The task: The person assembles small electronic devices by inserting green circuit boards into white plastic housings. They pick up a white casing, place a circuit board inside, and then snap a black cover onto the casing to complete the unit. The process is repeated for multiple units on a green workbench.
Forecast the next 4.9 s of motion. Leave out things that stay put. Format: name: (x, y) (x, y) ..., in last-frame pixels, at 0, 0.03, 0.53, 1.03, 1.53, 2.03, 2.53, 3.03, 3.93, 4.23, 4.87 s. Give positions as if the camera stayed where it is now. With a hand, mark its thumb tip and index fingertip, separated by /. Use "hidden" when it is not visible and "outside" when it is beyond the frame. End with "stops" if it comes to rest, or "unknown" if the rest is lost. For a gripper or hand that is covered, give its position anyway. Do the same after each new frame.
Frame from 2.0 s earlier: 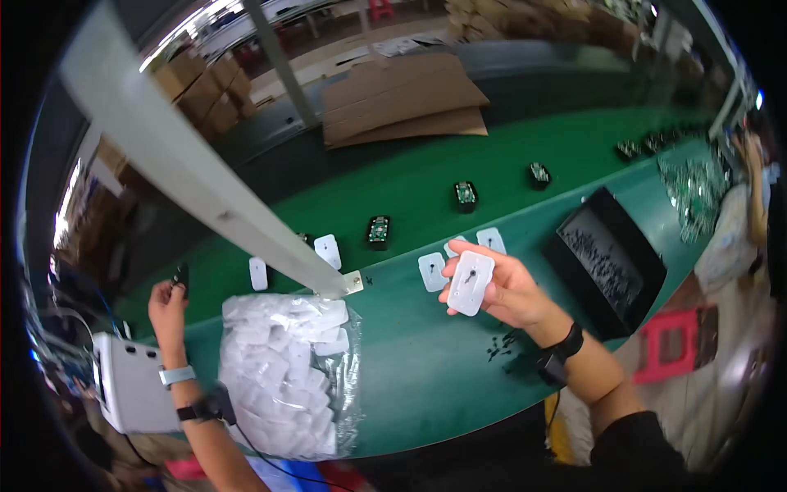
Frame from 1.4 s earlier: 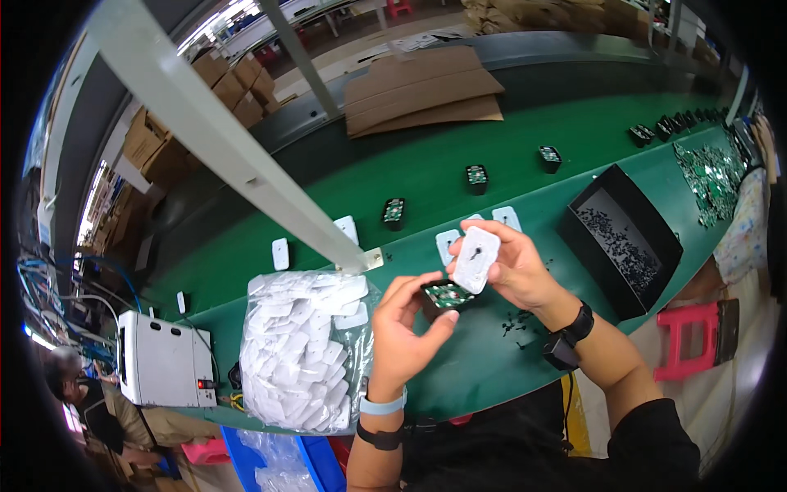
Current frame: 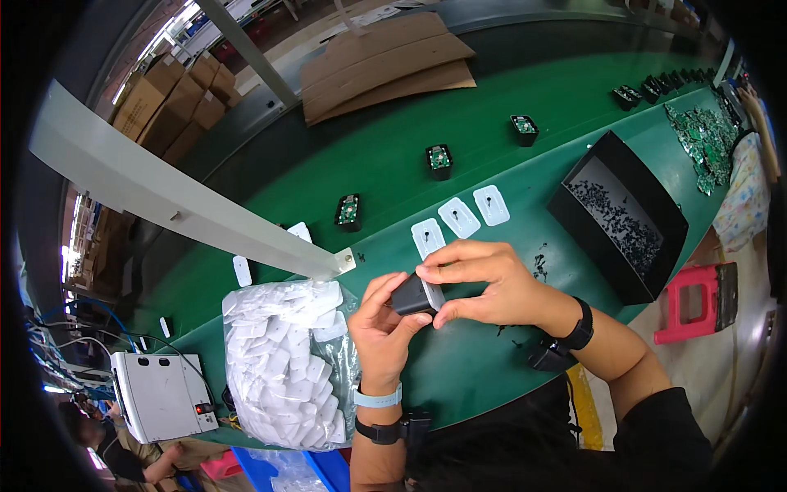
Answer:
white plastic cover: (432, 292) (431, 291) (434, 291) (370, 232) (350, 219) stops
black housing with circuit board: (412, 295) (411, 295) (416, 275) hidden hidden hidden hidden hidden hidden hidden hidden
white plastic cover: hidden hidden hidden hidden hidden hidden hidden (388, 290) (421, 284) stops
left hand: (429, 315)/(404, 272) (430, 315)/(404, 272) (414, 288)/(409, 262) (401, 278)/(392, 260) (396, 287)/(383, 273) (345, 305)/(336, 283) (332, 293)/(327, 282) (360, 286)/(366, 281) (419, 287)/(412, 261) (425, 291)/(415, 267) (424, 293)/(411, 270)
right hand: (439, 325)/(419, 274) (439, 325)/(419, 274) (442, 291)/(427, 252) (394, 218)/(385, 197) (375, 189)/(375, 162) (481, 246)/(483, 244) (516, 298)/(510, 295) (499, 299)/(501, 298) (450, 284)/(457, 277) (444, 287)/(449, 281) (441, 284)/(449, 279)

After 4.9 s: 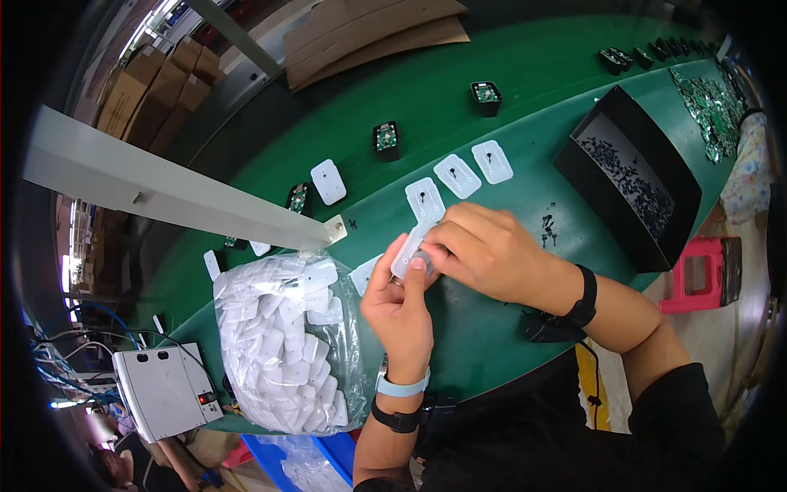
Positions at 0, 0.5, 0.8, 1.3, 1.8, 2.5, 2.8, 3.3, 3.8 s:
white plastic cover: (413, 251) (417, 255) (430, 270) (446, 244) (464, 222) (434, 272) (439, 268) (446, 249) (449, 250)
black housing with circuit board: (234, 241) (234, 241) (234, 241) (234, 241) (167, 256) (396, 309) (388, 302) (396, 315) (403, 301)
small black button pin: hidden hidden (431, 269) (447, 235) (465, 214) (434, 272) (438, 265) (445, 243) (448, 242)
left hand: (418, 261)/(404, 236) (414, 259)/(412, 244) (417, 274)/(424, 252) (219, 263)/(201, 248) (174, 264)/(172, 252) (394, 336)/(358, 288) (380, 327)/(355, 275) (391, 307)/(381, 270) (416, 305)/(383, 257)
right hand: (437, 250)/(445, 244) (434, 264)/(421, 234) (448, 306)/(407, 254) (467, 269)/(409, 210) (479, 244)/(431, 188) (446, 311)/(407, 232) (447, 305)/(414, 224) (456, 287)/(420, 205) (456, 280)/(424, 204)

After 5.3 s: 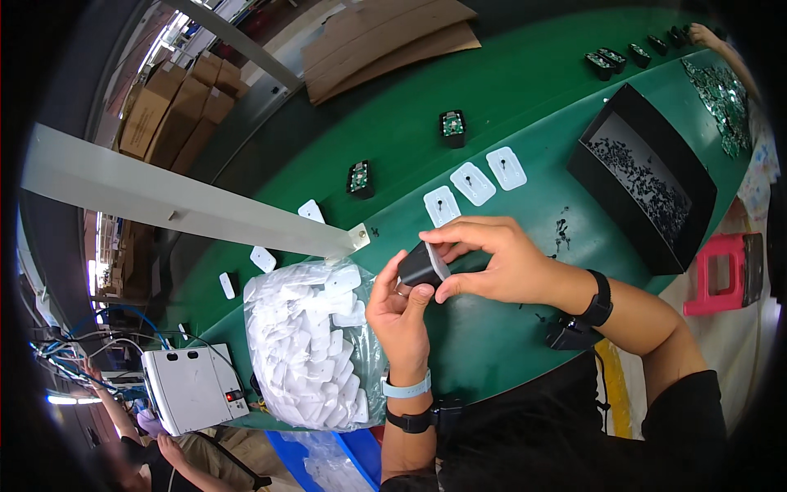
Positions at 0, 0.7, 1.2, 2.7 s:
white plastic cover: (438, 262) (429, 264) (428, 253) (482, 135)
left hand: (428, 282)/(402, 252) (417, 279)/(404, 248) (420, 267)/(412, 236) (465, 258)/(435, 225)
right hand: (443, 298)/(425, 237) (438, 298)/(435, 255) (443, 293)/(421, 254) (480, 144)/(480, 115)

